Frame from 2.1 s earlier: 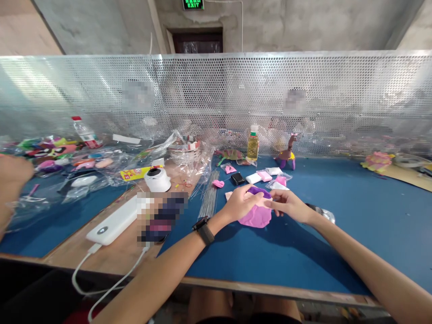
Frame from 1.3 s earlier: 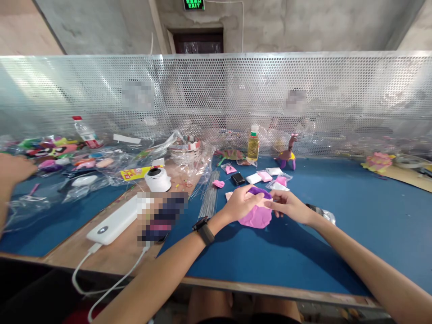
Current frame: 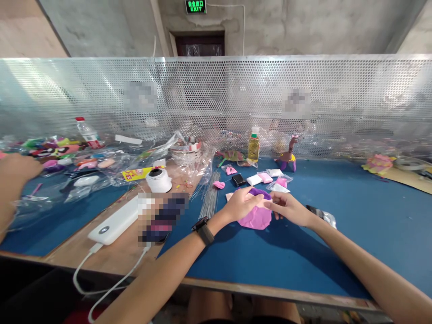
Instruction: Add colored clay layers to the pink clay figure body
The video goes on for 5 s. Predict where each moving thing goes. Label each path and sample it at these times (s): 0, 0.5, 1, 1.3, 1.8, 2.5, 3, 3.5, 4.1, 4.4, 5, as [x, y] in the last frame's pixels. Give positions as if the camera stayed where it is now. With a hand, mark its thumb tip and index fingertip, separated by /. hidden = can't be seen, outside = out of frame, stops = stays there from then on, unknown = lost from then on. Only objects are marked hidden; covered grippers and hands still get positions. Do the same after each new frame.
pink clay body with cream and purple layers: [257, 212] [256, 212] [256, 210] [256, 208] [258, 200] [258, 196] [258, 195] [259, 196] [262, 193] stops
left hand: [264, 196]/[260, 200] [267, 200]/[259, 200] [267, 205]/[261, 197] [266, 205]/[262, 196] [259, 192]/[256, 193] [257, 187]/[256, 189] stops
right hand: [263, 206]/[270, 208] [265, 204]/[273, 212] [267, 199]/[273, 209] [268, 196]/[272, 208] [269, 193]/[275, 206] [271, 192]/[273, 199] [268, 192]/[269, 198] [269, 191]/[272, 199] [272, 188]/[275, 196] [273, 187]/[276, 196] [271, 189]/[277, 199]

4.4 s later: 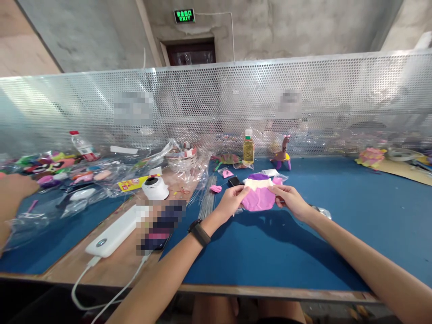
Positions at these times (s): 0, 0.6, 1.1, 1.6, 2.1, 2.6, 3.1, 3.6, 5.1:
left hand: [253, 188]/[253, 192] [252, 187]/[251, 194] [252, 187]/[252, 193] [252, 188]/[252, 195] [253, 190]/[253, 196] [253, 191]/[253, 196] [253, 191]/[253, 197] [254, 194]/[250, 202] [252, 189]/[251, 198]
right hand: [268, 187]/[272, 196] [266, 189]/[273, 199] [267, 188]/[274, 199] [267, 189]/[274, 200] [267, 192]/[274, 202] [265, 194]/[274, 203] [265, 194]/[274, 203] [264, 196]/[274, 205] [266, 192]/[273, 207]

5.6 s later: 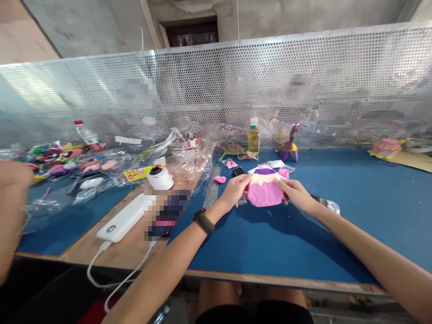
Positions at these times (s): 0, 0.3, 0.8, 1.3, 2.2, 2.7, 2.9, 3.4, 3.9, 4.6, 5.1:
pink clay body with cream and purple layers: [265, 188] [274, 195] [269, 219] stops
clear bag of cream clay: hidden hidden [240, 191] [250, 193] [253, 194] [256, 191] [258, 190] [262, 196] [260, 201] [258, 210] [258, 211]
left hand: [253, 175]/[255, 183] [249, 189]/[248, 189] [243, 173]/[233, 186] [249, 171]/[240, 188] [248, 172]/[246, 189] [256, 177]/[251, 188] [262, 183]/[253, 189] [264, 188]/[265, 182] [266, 184]/[264, 190] [268, 187]/[270, 197] [269, 188]/[268, 198]
right hand: [274, 179]/[282, 193] [276, 183]/[277, 188] [271, 189]/[286, 200] [261, 201]/[261, 203] [260, 198]/[258, 201] [260, 195]/[258, 193] [265, 188]/[264, 191] [269, 186]/[266, 188] [272, 197]/[267, 191] [268, 203]/[271, 203] [264, 200]/[267, 204]

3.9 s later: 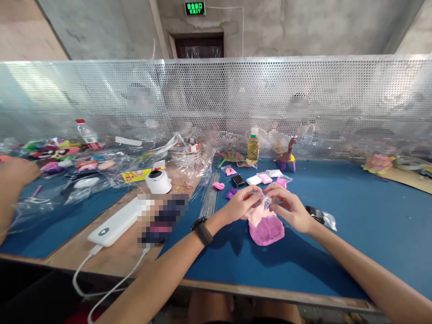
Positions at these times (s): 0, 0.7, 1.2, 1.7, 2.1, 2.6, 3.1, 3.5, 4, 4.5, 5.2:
clear bag of cream clay: [259, 210] [256, 219] [256, 219] [257, 217] [263, 201] [260, 203] [259, 207] [260, 210] [262, 214] [261, 215] [250, 190]
left hand: [265, 193]/[262, 198] [267, 196]/[268, 206] [267, 197]/[266, 207] [266, 194]/[263, 206] [267, 193]/[261, 208] [266, 193]/[260, 197] [262, 190]/[261, 197] [264, 193]/[264, 199] [267, 195]/[261, 205] [265, 196]/[259, 210] [247, 180]/[248, 184]
right hand: [270, 206]/[265, 199] [266, 212]/[269, 213] [263, 209]/[265, 213] [263, 215]/[262, 223] [269, 199]/[267, 202] [268, 194]/[268, 199] [267, 198]/[267, 208] [267, 199]/[267, 206] [266, 199]/[269, 209] [267, 200]/[273, 214] [269, 194]/[273, 207]

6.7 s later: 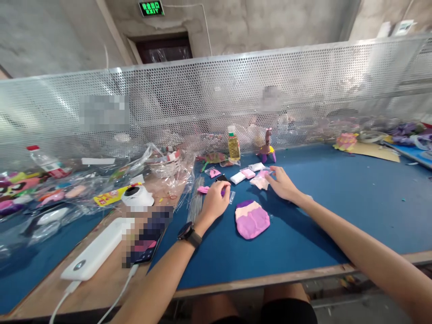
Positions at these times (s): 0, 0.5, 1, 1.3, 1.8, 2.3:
clear bag of cream clay: [261, 181] [273, 173] stops
white clay packet: [238, 177] [238, 177] [239, 175] [248, 187] [259, 180] [258, 180]
left hand: [228, 186]/[231, 186] [233, 187]/[234, 184] [240, 180]/[239, 172] [246, 192]/[251, 181] [230, 190]/[229, 184] [234, 190]/[237, 190]
right hand: [266, 175]/[266, 170] [259, 191]/[251, 192] [262, 184]/[259, 180] [251, 188]/[250, 182] [266, 180]/[260, 174] [253, 190]/[248, 197]

